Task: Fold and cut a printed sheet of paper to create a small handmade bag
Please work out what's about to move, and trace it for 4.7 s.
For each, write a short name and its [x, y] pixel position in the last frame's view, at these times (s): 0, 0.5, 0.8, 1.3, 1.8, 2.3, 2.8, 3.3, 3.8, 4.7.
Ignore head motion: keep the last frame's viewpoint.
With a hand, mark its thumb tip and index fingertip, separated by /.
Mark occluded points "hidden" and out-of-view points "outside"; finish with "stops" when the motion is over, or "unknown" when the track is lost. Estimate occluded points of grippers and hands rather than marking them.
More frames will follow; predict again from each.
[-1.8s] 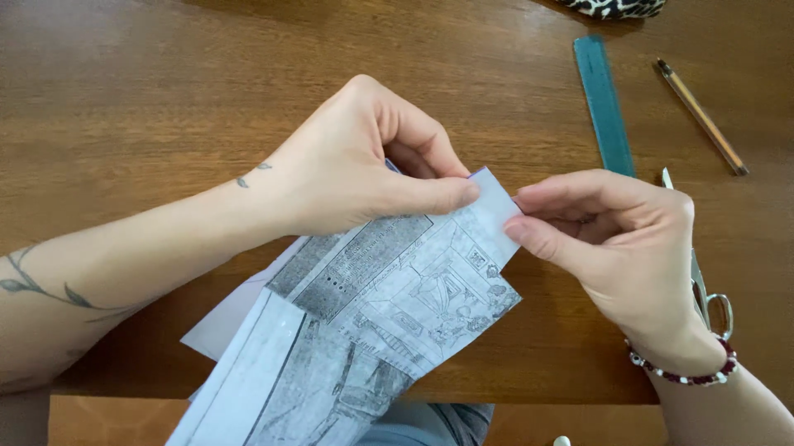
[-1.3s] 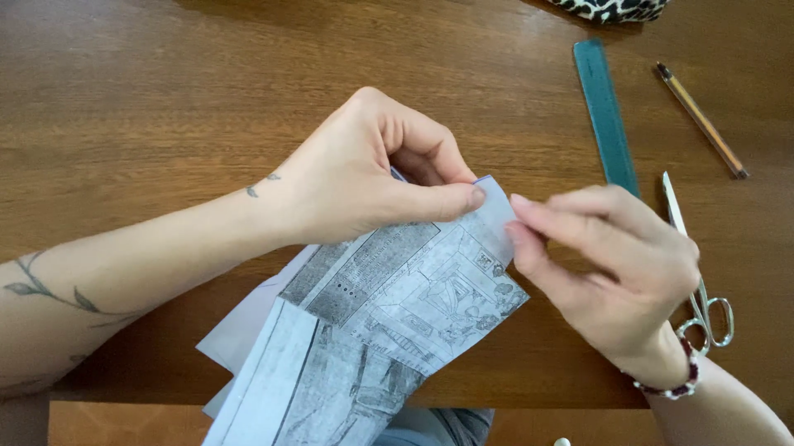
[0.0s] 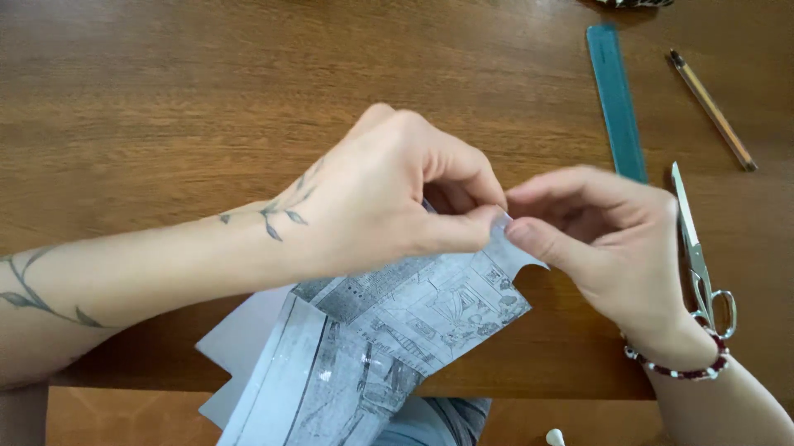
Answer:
printed paper sheet with cut tabs: [370, 332] [355, 334] [359, 324] [344, 342] [345, 351] [358, 367] [342, 369] [334, 359] [330, 322] [333, 317]
left hand: [494, 225]/[483, 243] [449, 193]/[436, 211] [445, 190]/[434, 217] [442, 208]/[434, 222] [438, 233]/[434, 241] [418, 237]/[404, 248] [379, 225]/[382, 246] [370, 221]/[372, 239] [370, 184]/[374, 190] [408, 255]/[437, 190]
right hand: [509, 229]/[515, 198] [526, 221]/[536, 214] [535, 218]/[547, 207] [530, 232]/[544, 220] [489, 267]/[501, 251] [489, 255]/[491, 242] [487, 226]/[483, 217] [487, 224]/[481, 214] [484, 186]/[472, 179] [515, 216]/[476, 143]

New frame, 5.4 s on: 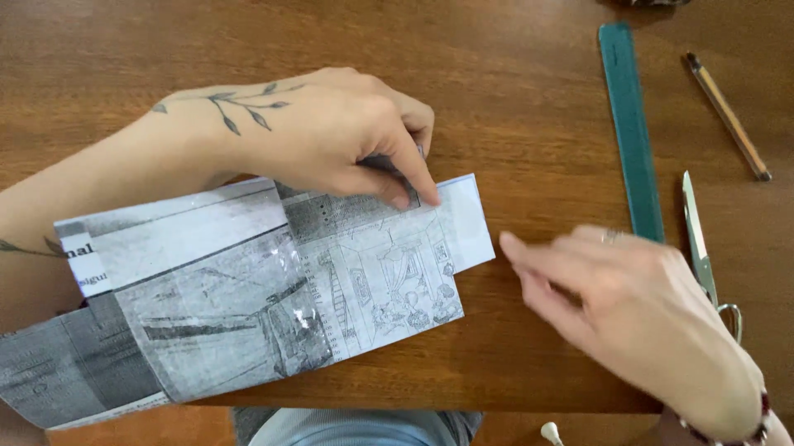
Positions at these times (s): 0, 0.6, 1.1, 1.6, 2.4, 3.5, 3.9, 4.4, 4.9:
left hand: [400, 207]/[435, 206] [407, 208]/[438, 203] [408, 208]/[453, 149] [406, 204]/[443, 152] [409, 201]/[444, 154] [410, 195]/[442, 151] stops
right hand: [526, 277]/[504, 246] [517, 276]/[504, 275] [523, 383]/[540, 362] [524, 399]/[551, 376] [517, 380]/[537, 357] [509, 381]/[535, 359] [510, 380]/[534, 357] [511, 380]/[531, 356] [512, 381]/[537, 360]

